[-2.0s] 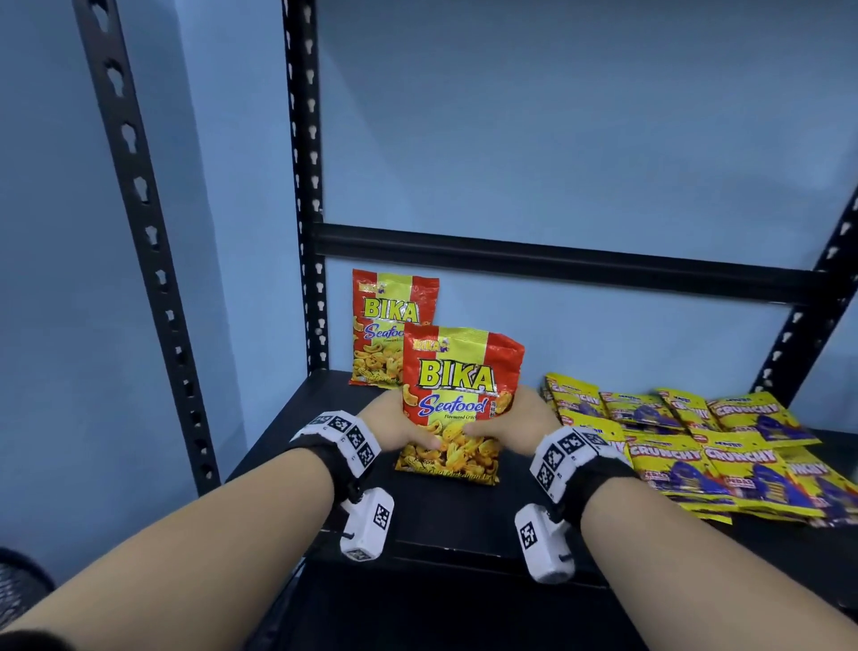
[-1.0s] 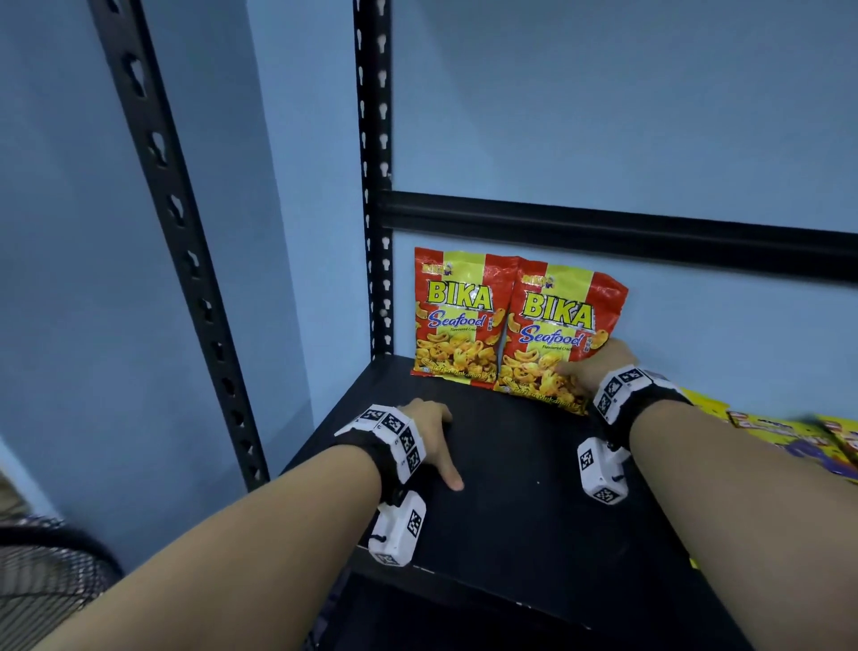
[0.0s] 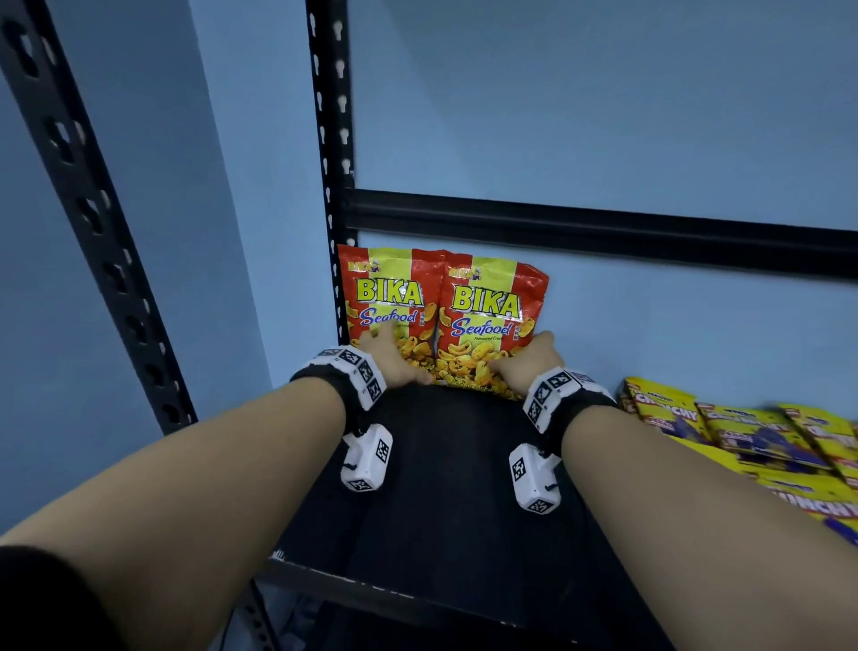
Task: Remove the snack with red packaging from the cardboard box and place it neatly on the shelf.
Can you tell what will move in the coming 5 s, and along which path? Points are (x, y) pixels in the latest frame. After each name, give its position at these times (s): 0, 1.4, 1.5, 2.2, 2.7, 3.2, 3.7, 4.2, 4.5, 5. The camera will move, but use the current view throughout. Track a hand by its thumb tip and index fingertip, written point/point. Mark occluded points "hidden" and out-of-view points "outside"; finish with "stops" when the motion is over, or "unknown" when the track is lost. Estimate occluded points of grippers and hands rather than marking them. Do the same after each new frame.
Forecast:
left hand: (435, 382)/(395, 326) outside outside outside outside outside outside outside outside outside
right hand: (491, 362)/(532, 346) outside outside outside outside outside outside outside outside outside

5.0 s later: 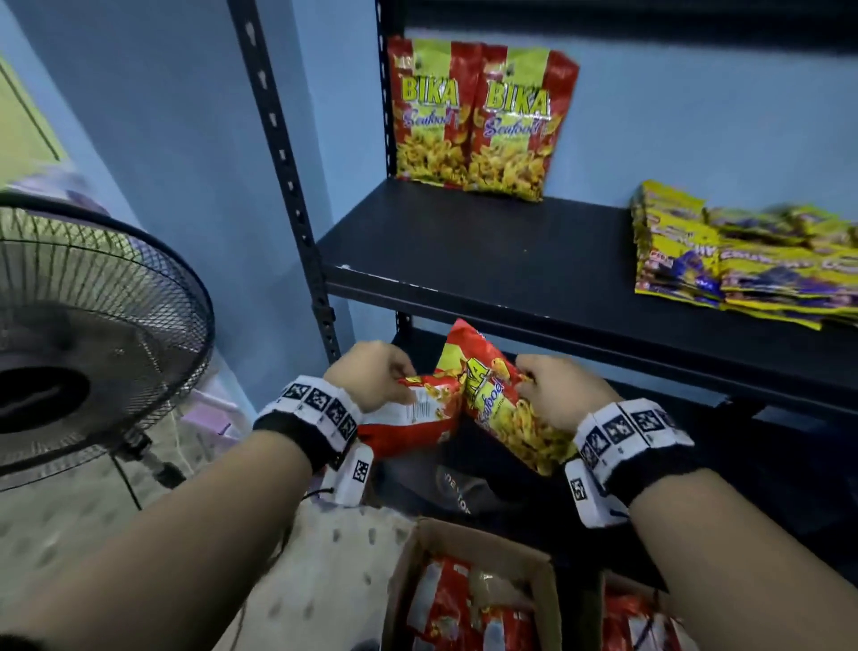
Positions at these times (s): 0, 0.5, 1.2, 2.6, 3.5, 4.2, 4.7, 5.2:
red BIKA Seafood snack bag: (409, 415) (388, 277) (419, 227) (416, 250) (418, 240) (429, 148) (421, 129) (425, 115)
red BIKA Seafood snack bag: (500, 397) (512, 259) (549, 261) (572, 231) stops
left hand: (417, 399)/(414, 388) (400, 251)/(396, 241) (432, 245)/(434, 218) (442, 254)/(433, 224) (409, 240)/(376, 250) (415, 199)/(390, 161) (424, 181)/(406, 156) (419, 165)/(394, 163)
right hand: (517, 384)/(522, 394) (549, 237)/(555, 248) (559, 224)/(606, 211) (438, 302)/(471, 225) (429, 244)/(479, 266) (421, 191)/(475, 169) (420, 181)/(452, 153) (415, 166)/(461, 138)

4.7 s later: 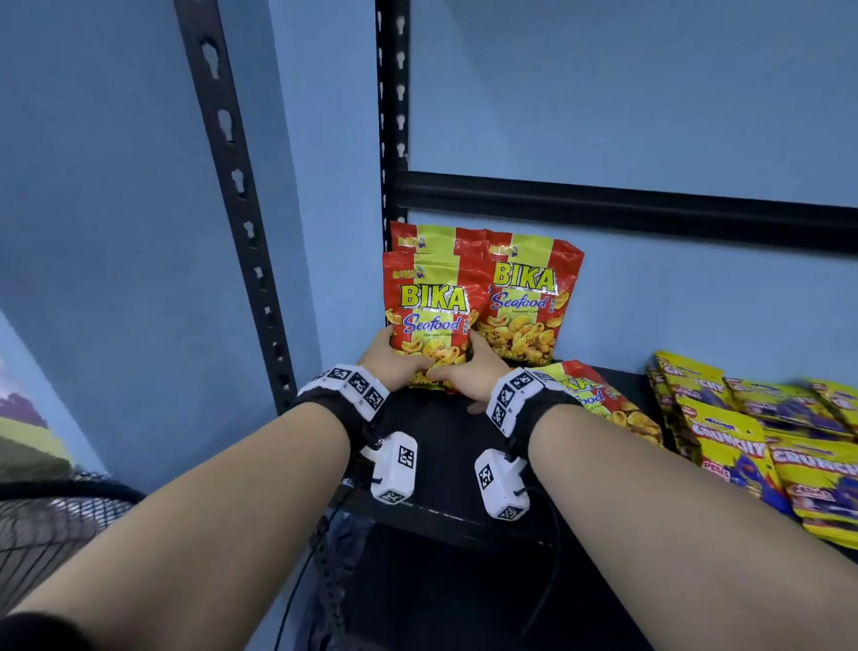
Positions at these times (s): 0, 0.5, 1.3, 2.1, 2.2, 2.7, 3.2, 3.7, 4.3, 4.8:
red BIKA Seafood snack bag: (432, 319) (432, 298) stops
red BIKA Seafood snack bag: (601, 400) (601, 400) (564, 433) (536, 482) (540, 488) (546, 495) (529, 497) (530, 494) (547, 434) (527, 382)
left hand: (434, 364)/(411, 333) (424, 336)/(396, 332) (535, 420)/(504, 432) (481, 478)/(439, 451) (479, 477)/(442, 501) (459, 485)/(449, 495) (451, 483)/(441, 489) (459, 482)/(438, 490) (501, 485)/(485, 425) (510, 440)/(494, 401)
right hand: (432, 371)/(462, 333) (422, 346)/(467, 309) (547, 394)/(559, 382) (515, 508)/(561, 454) (507, 516)/(554, 460) (460, 505)/(461, 449) (525, 489)/(543, 440) (593, 464)/(627, 467) (578, 331)/(572, 333) (568, 340)/(628, 287)

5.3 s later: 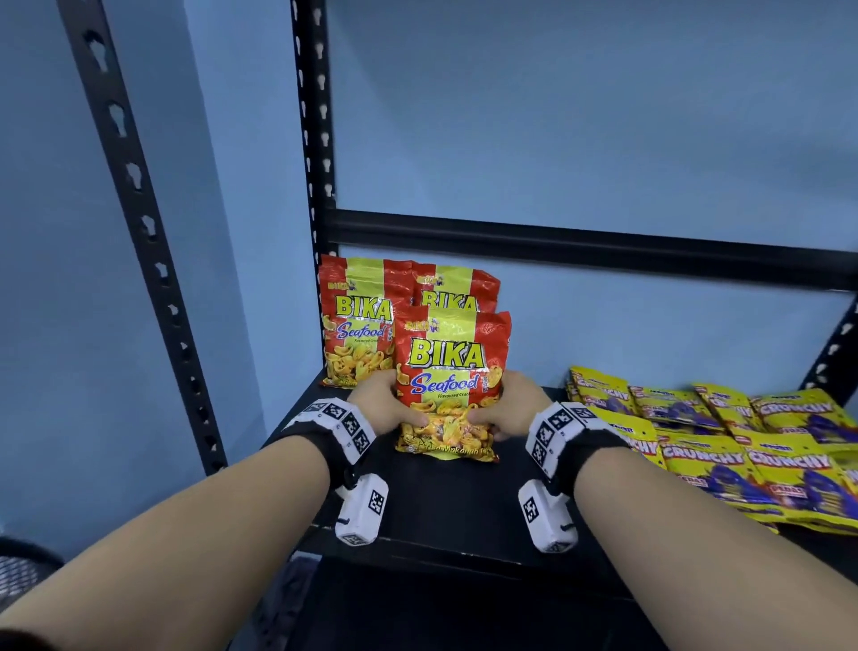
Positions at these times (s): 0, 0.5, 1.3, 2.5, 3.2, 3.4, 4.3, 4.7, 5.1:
red BIKA Seafood snack bag: (450, 383) (461, 348) (448, 336) stops
left hand: (429, 426)/(420, 396) (442, 383)/(413, 349) (433, 371)/(418, 352) outside outside outside outside outside outside
right hand: (468, 425)/(482, 406) (475, 382)/(489, 370) (462, 371)/(482, 360) outside outside outside outside outside outside

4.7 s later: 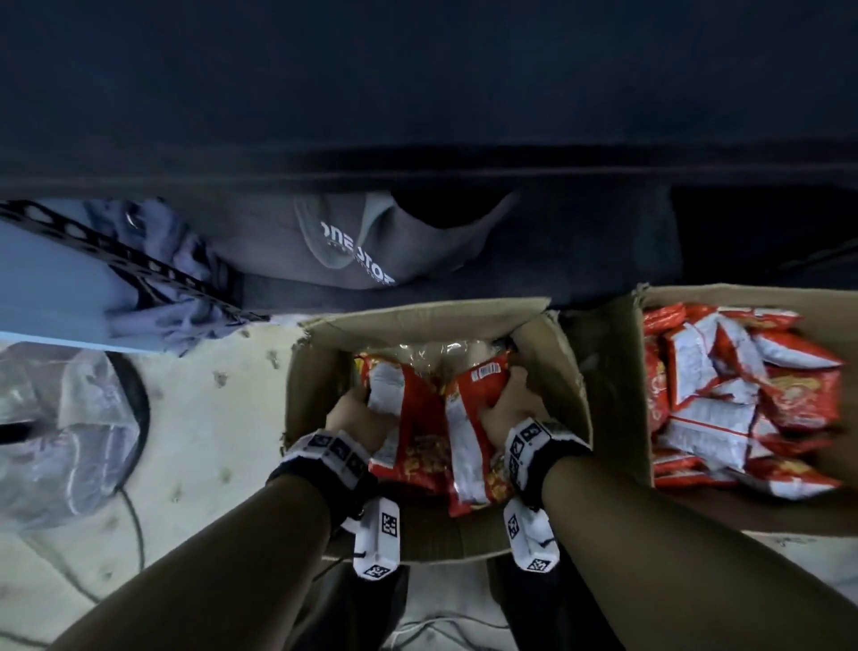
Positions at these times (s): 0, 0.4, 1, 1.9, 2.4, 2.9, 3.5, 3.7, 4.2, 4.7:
red BIKA Seafood snack bag: (402, 420) (355, 492) hidden hidden hidden hidden hidden hidden hidden hidden
red BIKA Seafood snack bag: (477, 432) (519, 477) hidden hidden hidden hidden hidden hidden hidden hidden
left hand: (394, 413)/(376, 406) (333, 468)/(331, 386) unknown
right hand: (462, 388)/(512, 366) (472, 421)/(505, 356) unknown

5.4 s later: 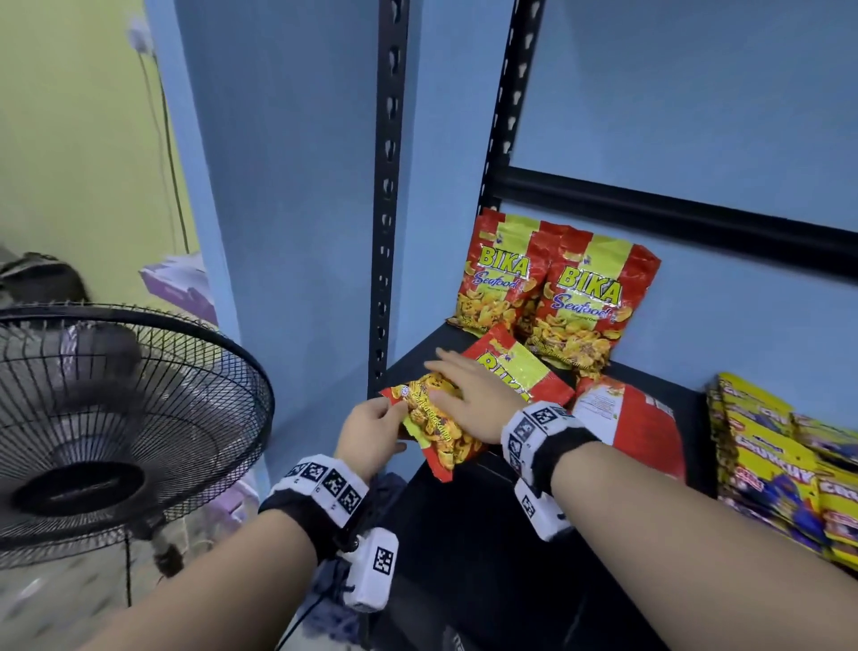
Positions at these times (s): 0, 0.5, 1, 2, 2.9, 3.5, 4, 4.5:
red BIKA Seafood snack bag: (472, 399) (455, 411) (455, 420) (451, 423) (529, 358) (498, 301) (492, 290) (495, 288)
red BIKA Seafood snack bag: (630, 427) (630, 427) (630, 427) (630, 427) (630, 427) (622, 429) (620, 428) (605, 427)
left hand: (405, 401)/(399, 423) (392, 398)/(379, 422) (388, 390)/(387, 414) (388, 415)/(376, 415) (506, 408)/(496, 369) (483, 339)/(462, 319) (476, 323)/(456, 307) (513, 346)/(490, 349)
right hand: (430, 389)/(425, 358) (440, 385)/(442, 370) (434, 393)/(448, 377) (520, 389)/(528, 380) (545, 284)/(546, 281) (589, 424)/(618, 395) (592, 433)/(620, 394) (580, 447)/(613, 408)

